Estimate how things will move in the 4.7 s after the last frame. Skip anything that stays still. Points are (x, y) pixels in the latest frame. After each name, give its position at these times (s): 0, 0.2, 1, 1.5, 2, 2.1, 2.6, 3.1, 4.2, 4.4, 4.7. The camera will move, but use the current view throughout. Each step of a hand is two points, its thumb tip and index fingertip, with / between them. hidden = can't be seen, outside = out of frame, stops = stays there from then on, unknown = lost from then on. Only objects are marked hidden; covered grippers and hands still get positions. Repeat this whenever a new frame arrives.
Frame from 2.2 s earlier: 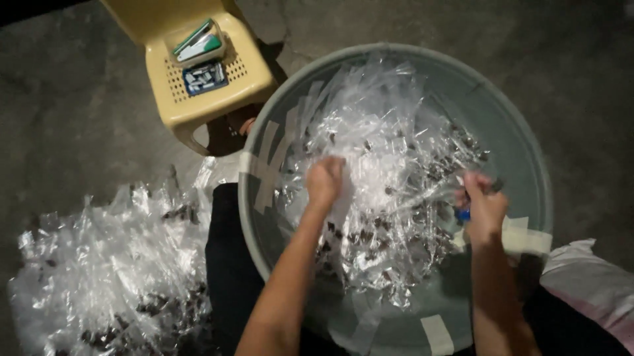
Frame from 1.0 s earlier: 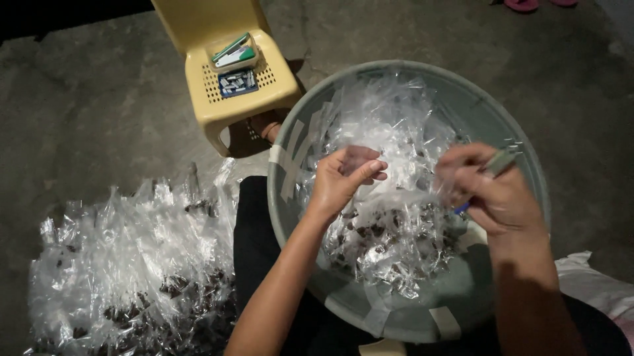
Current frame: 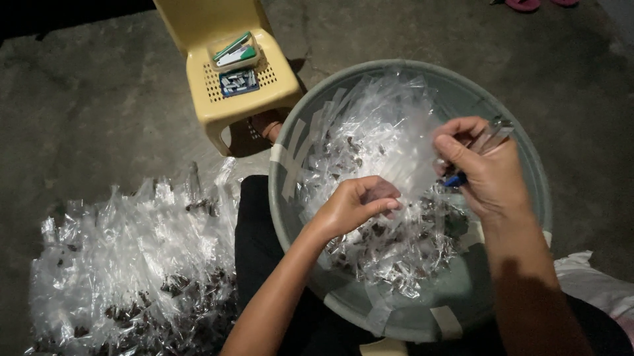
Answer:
blue and silver stapler: (477, 151) (475, 155) (465, 164) (469, 167) (474, 157) (474, 165) (438, 170) (456, 166) (454, 223) (466, 215) (496, 167)
bunch of clear plastic packets: (416, 173) (416, 179) (417, 190) (413, 201) (399, 205) (397, 210) (379, 214) (368, 227) hidden hidden hidden
bunch of clear plastic packets: hidden hidden hidden hidden hidden hidden hidden hidden hidden (411, 198) (419, 171)
left hand: (396, 207)/(396, 197) (395, 213)/(396, 205) (433, 204)/(417, 175) (423, 207)/(407, 189) (414, 186)/(423, 204) (409, 190)/(417, 211) (393, 201)/(393, 215) (328, 253)/(334, 260) (353, 187)/(351, 182) (360, 185)/(356, 180) (371, 143)/(368, 145)
right hand: (441, 143)/(445, 126) (442, 150)/(436, 127) (426, 180)/(428, 170) (427, 187)/(428, 178) (431, 164)/(434, 153) (434, 158)/(436, 149) (447, 138)/(412, 159) (472, 132)/(459, 158) (464, 199)/(458, 203) (474, 190)/(471, 191) (475, 154)/(476, 147)

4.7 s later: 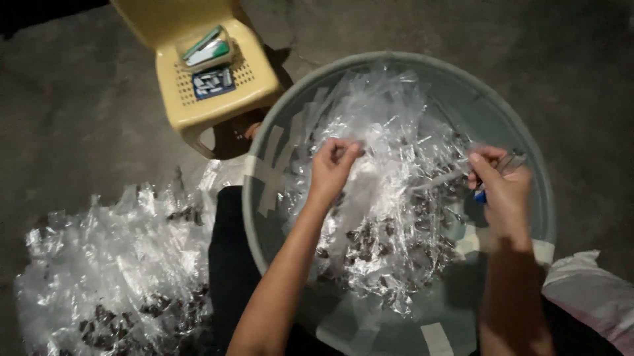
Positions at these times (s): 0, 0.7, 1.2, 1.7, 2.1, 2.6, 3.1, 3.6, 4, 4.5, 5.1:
blue and silver stapler: (497, 175) (500, 169) (466, 182) (440, 204) (446, 191) (445, 201) (455, 192) (472, 200) (473, 198) (466, 204) (446, 209)
bunch of clear plastic packets: (411, 180) (401, 190) (389, 198) (380, 214) (381, 204) (376, 213) (375, 207) (380, 207) (382, 207) (382, 212) (374, 232)
left hand: (356, 150)/(354, 152) (370, 184)/(366, 169) (370, 193)/(358, 172) (377, 201)/(356, 178) (364, 190)/(354, 179) (359, 187)/(362, 177) (355, 189)/(333, 183) (336, 177)/(337, 168) (341, 182)/(343, 167) (320, 184)/(359, 175) (367, 212)/(386, 199)
right hand: (474, 159)/(476, 152) (484, 139)/(486, 135) (441, 152)/(440, 144) (403, 199)/(397, 174) (408, 176)/(409, 164) (405, 202)/(405, 162) (410, 198)/(416, 191) (414, 199)/(421, 187) (417, 196)/(425, 183) (415, 207)/(420, 192) (396, 222)/(392, 182)

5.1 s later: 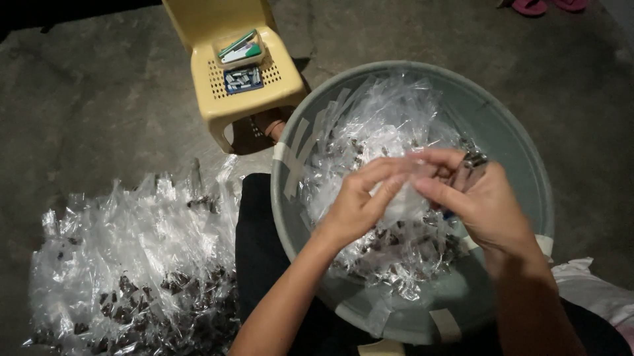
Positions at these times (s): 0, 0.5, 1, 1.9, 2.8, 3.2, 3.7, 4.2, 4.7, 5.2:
blue and silver stapler: (466, 177) (465, 165) (437, 176) (531, 185) (461, 209) (474, 188) (488, 152) (465, 171) (465, 173) (467, 166)
bunch of clear plastic packets: (402, 198) (408, 208) (389, 212) (149, 254) hidden hidden hidden hidden hidden hidden
bunch of clear plastic packets: hidden hidden hidden hidden hidden (421, 175) (426, 175) (410, 189) (406, 201) (401, 206)
left hand: (399, 179)/(414, 169) (421, 203)/(422, 201) (397, 188)/(404, 211) (130, 241)/(137, 237) (380, 171)/(357, 162) (397, 151)/(390, 150) (419, 167)/(413, 154) (411, 165)/(406, 158) (409, 181)/(406, 172) (409, 183)/(416, 201)
right hand: (422, 188)/(418, 157) (415, 166)/(425, 160) (431, 149)/(436, 149) (531, 156)/(519, 167) (448, 196)/(450, 197) (456, 166)/(457, 165) (473, 127)/(469, 121) (433, 161)/(434, 149) (425, 178)/(424, 154) (422, 164)/(430, 155)

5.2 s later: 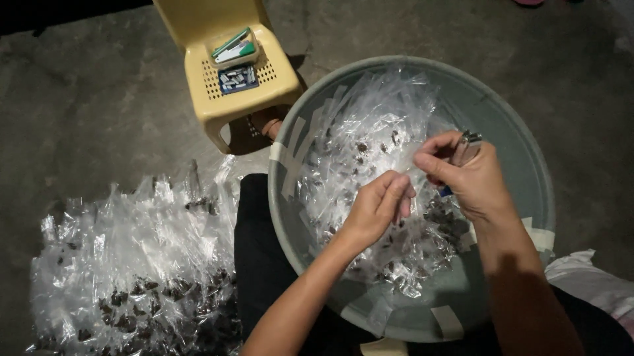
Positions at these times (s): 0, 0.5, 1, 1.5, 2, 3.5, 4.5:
blue and silver stapler: (462, 158) (427, 168) (453, 155) (451, 182) (389, 230) (469, 175) (460, 168)
bunch of clear plastic packets: (396, 201) (378, 209) (386, 222) (119, 263) hidden hidden hidden
left hand: (403, 177)/(411, 196) (388, 181)/(393, 197) (368, 244)/(370, 251) (117, 292)/(107, 292) (238, 179)/(226, 153) (409, 180)/(422, 151) (397, 169)/(406, 162)
right hand: (416, 158)/(424, 149) (434, 138)/(402, 148) (454, 120)/(443, 153) (438, 194)/(442, 189) (397, 232)/(384, 224) (455, 159)/(436, 145) (429, 171)/(421, 139)

